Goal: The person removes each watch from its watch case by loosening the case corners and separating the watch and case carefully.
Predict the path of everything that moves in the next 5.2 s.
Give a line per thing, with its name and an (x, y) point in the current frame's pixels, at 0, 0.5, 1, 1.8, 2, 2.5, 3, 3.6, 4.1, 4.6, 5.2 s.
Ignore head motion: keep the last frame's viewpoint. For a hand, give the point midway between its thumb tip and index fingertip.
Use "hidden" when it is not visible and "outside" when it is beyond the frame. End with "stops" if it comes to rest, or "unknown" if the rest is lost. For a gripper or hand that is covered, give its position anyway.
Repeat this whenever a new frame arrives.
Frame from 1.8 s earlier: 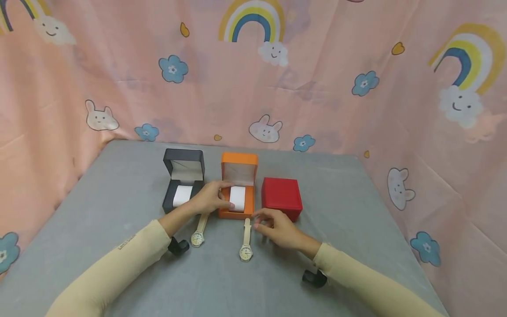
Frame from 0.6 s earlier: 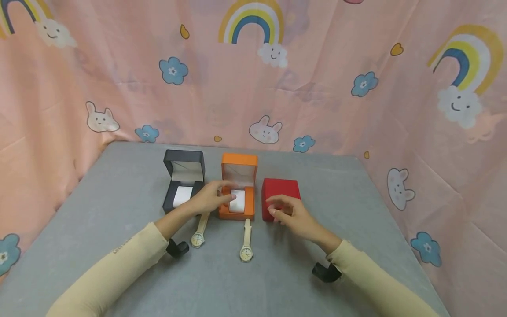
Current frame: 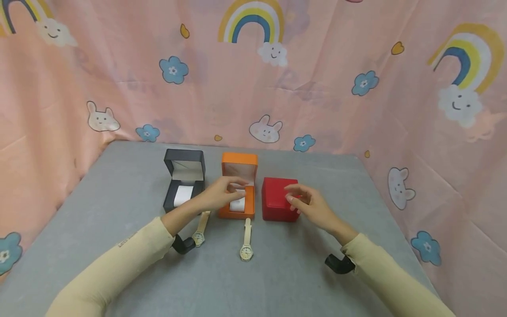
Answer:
left hand: (254, 189) (265, 186) (276, 187) (283, 189) (284, 190) (286, 191) (284, 194) stops
right hand: (292, 194) (305, 186) (309, 185) (310, 191) (309, 194) (303, 198) (299, 200) (295, 204) stops

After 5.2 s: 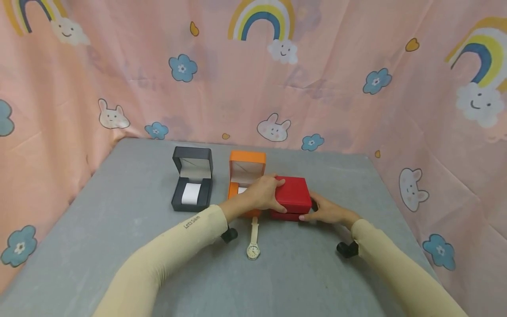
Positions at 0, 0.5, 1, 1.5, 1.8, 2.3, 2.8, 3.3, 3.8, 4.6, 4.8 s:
red watch box: (290, 199) (290, 199) (290, 198) (290, 198) (291, 198) (292, 197) (292, 196) (291, 194) (290, 193) (289, 190) (290, 188)
left hand: (294, 195) (294, 194) (294, 192) (295, 188) (296, 184) (299, 181) (299, 178) (298, 172) (298, 166) (293, 164) (293, 160)

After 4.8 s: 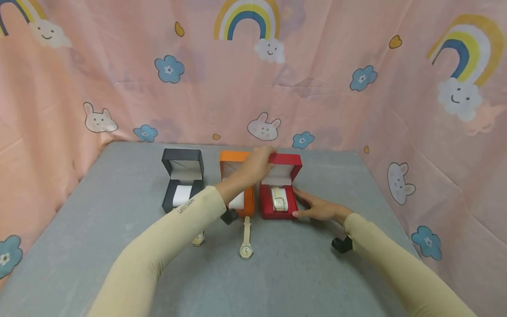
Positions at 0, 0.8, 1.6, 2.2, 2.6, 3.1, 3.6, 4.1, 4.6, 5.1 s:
left hand: (282, 159) (287, 161) (281, 171) (275, 184) (274, 187) (278, 190) (282, 196) stops

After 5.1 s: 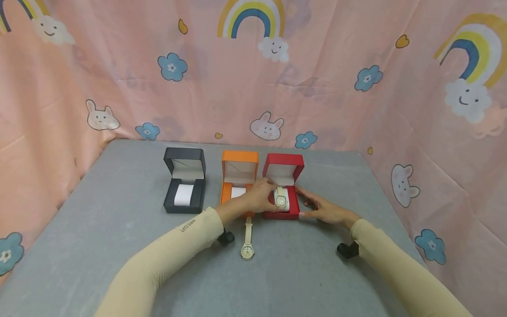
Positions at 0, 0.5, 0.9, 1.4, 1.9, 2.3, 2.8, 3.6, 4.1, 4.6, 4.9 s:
cream watch with square face: (281, 201) (283, 201) (283, 202) (283, 202) (283, 202) (283, 202) (283, 203) (286, 187) (287, 190) (281, 193) (276, 195)
left hand: (288, 198) (288, 199) (288, 199) (286, 199) (286, 199) (287, 198) (288, 198) (288, 187) (291, 187) (283, 189) (279, 191)

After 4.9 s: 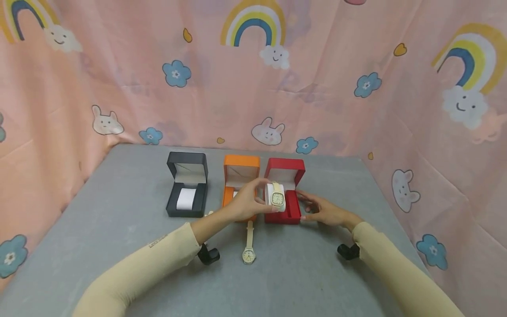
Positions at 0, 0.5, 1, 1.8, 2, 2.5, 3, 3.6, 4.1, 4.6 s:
cream watch with square face: (277, 198) (276, 199) (270, 203) (266, 207) (267, 208) (267, 210) (268, 208) (269, 211) stops
white watch cushion: (275, 197) (274, 198) (267, 203) (265, 207) stops
left hand: (280, 195) (279, 196) (272, 200) (269, 205) stops
right hand: (304, 204) (305, 198) (305, 197) (287, 208) (282, 209) (271, 211) (268, 208) (266, 208) (267, 209) (271, 208)

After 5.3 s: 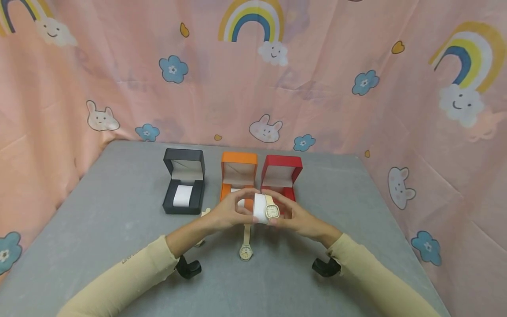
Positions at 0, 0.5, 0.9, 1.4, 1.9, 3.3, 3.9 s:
cream watch with square face: (273, 210) (274, 211) (278, 214) (288, 215) (296, 219) (317, 228) (319, 239)
white watch cushion: (261, 209) (261, 209) (260, 208) (260, 209) (265, 211) (273, 217) (274, 218)
left hand: (267, 206) (266, 206) (264, 206) (264, 206) (268, 207) (277, 213) (278, 215)
right hand: (272, 205) (274, 205) (281, 205) (289, 206) (298, 209) (317, 217) (320, 228)

